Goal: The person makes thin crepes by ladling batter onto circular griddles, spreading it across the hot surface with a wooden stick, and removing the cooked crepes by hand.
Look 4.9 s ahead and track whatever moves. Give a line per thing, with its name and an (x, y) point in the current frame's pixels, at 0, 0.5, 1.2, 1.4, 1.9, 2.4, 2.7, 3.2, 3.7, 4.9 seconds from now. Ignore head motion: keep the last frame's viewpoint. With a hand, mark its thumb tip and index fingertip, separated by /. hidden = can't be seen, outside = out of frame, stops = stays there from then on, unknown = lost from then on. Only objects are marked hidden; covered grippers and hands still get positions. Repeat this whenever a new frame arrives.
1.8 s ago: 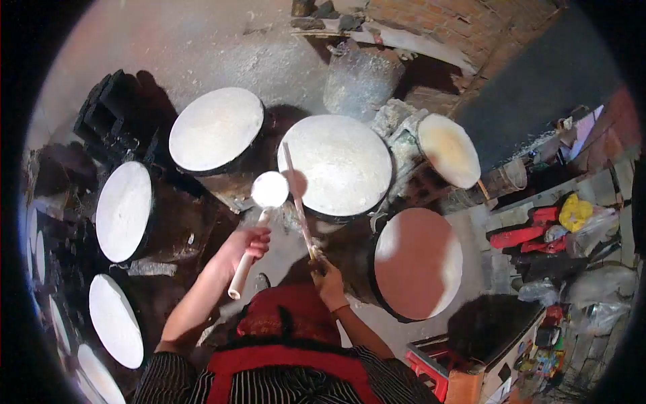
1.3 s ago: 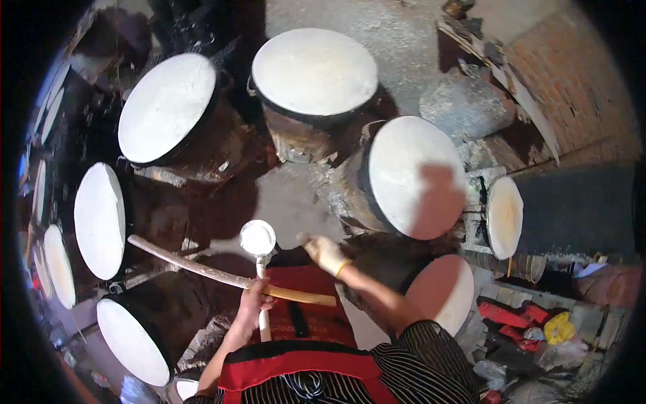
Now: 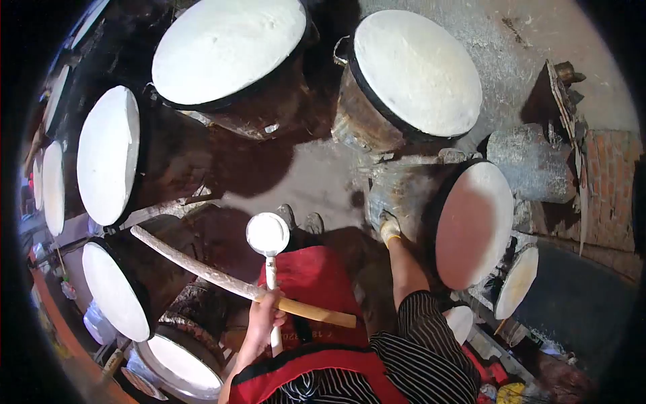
metal ladle with white handle: (271, 267) (250, 276) (200, 366) (193, 388) (164, 395) (126, 373) (117, 364) (132, 380) (133, 384) outside
long flat wooden spreading stick: (238, 287) (223, 298) (213, 373) (205, 400) outside (136, 383) (128, 377) (143, 391) (144, 394) (149, 401)
thin pale crepe: (107, 155) (107, 155) (107, 155) (107, 155) (114, 163) (101, 168) (73, 187) (41, 200) hidden (55, 190)
left hand: (276, 293)/(279, 294) (261, 293)/(268, 288) (206, 364)/(212, 366) (197, 387)/(201, 387) (167, 396)/(169, 394) (129, 376)/(128, 372) (122, 370)/(121, 366) (135, 384)/(135, 378) (136, 386)/(134, 381) outside/(190, 402)
right hand: (382, 212)/(381, 212) (354, 228)/(353, 225) (245, 204)/(243, 211) (178, 176)/(179, 186) (119, 131)/(134, 123) (87, 139)/(97, 127) (49, 184)/(56, 173) unknown

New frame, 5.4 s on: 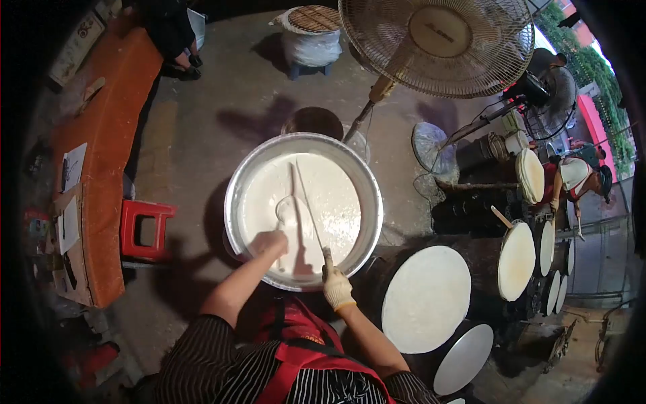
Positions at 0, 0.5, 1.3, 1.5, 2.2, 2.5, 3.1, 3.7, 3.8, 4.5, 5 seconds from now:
metal ladle with white handle: (280, 232) (321, 258) (259, 274) (259, 264) (465, 397) outside (487, 398) (483, 384) (490, 388) (466, 389) outside
long flat wooden spreading stick: (314, 222) (341, 286) (381, 308) (398, 334) outside outside outside outside (465, 394) stops
left hand: (284, 244)/(280, 250) (319, 253)/(322, 269) (250, 278)/(263, 284) (253, 262)/(260, 273) (456, 401)/(455, 398) outside (479, 399)/(483, 397) (475, 390)/(472, 388) (479, 396)/(475, 396) (457, 397)/(449, 402) outside
right hand: (327, 274)/(330, 252) (352, 352)/(359, 331) (351, 374)/(375, 365) (361, 379)/(378, 370) outside outside outside outside/(453, 403) (460, 396)/(461, 391) (465, 393)/(467, 389) (456, 397)/(464, 393)

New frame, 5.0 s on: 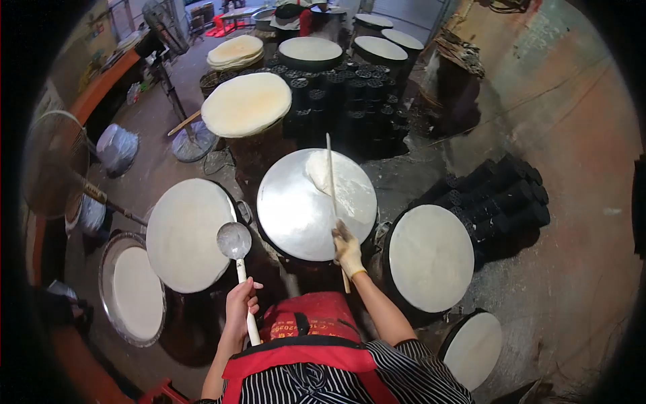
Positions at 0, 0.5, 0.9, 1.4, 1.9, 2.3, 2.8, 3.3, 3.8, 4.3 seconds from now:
metal ladle with white handle: (241, 271) (249, 288) (242, 286) (247, 290) (236, 280) (170, 301) (157, 309) (185, 309) (238, 306) (257, 306)
long flat wooden spreading stick: (336, 212) (344, 206) (355, 197) (325, 206) (322, 262) (251, 236) (273, 269) (296, 273) (337, 274) (352, 249)
left hand: (248, 279)/(258, 285) (259, 292)/(268, 290) (245, 290)/(259, 289) (255, 297)/(263, 295) (236, 288)/(249, 293) (175, 317)/(183, 319) (161, 322)/(170, 325) (186, 320)/(199, 325) (241, 318)/(253, 323) (256, 318)/(269, 310)
right hand: (336, 233)/(339, 219) (354, 225)/(351, 216) (367, 214)/(363, 208) (357, 225)/(351, 224) (351, 302)/(348, 293) (247, 262)/(250, 250) (276, 281)/(267, 283) (295, 294)/(294, 285) (344, 293)/(338, 293) (358, 267)/(351, 268)

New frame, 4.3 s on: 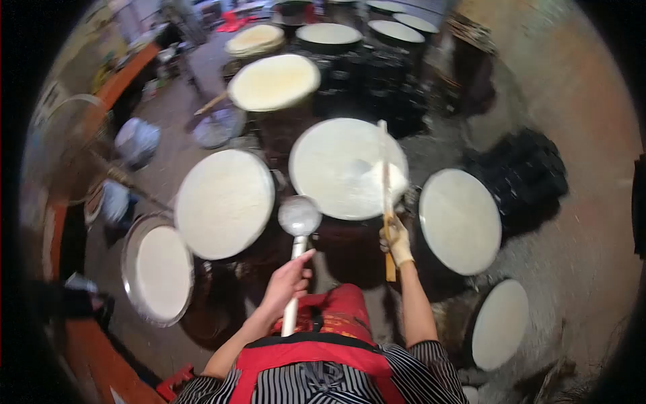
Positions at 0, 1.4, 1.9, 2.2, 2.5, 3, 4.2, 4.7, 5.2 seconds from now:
metal ladle with white handle: (299, 248) (315, 196) (309, 203) (264, 231) (245, 279) (256, 370) outside outside outside
long flat wooden spreading stick: (388, 202) (381, 232) (371, 218) (379, 226) (335, 261) outside outside outside outside
left hand: (298, 259)/(311, 253) (320, 206)/(317, 205) (307, 205)/(309, 212) (266, 240)/(265, 245) (246, 290)/(242, 294) (249, 365)/(250, 371) outside outside outside
right hand: (394, 219)/(386, 221) (380, 252)/(378, 243) (371, 243)/(373, 234) (376, 245)/(381, 236) (321, 315)/(340, 303) outside outside outside outside

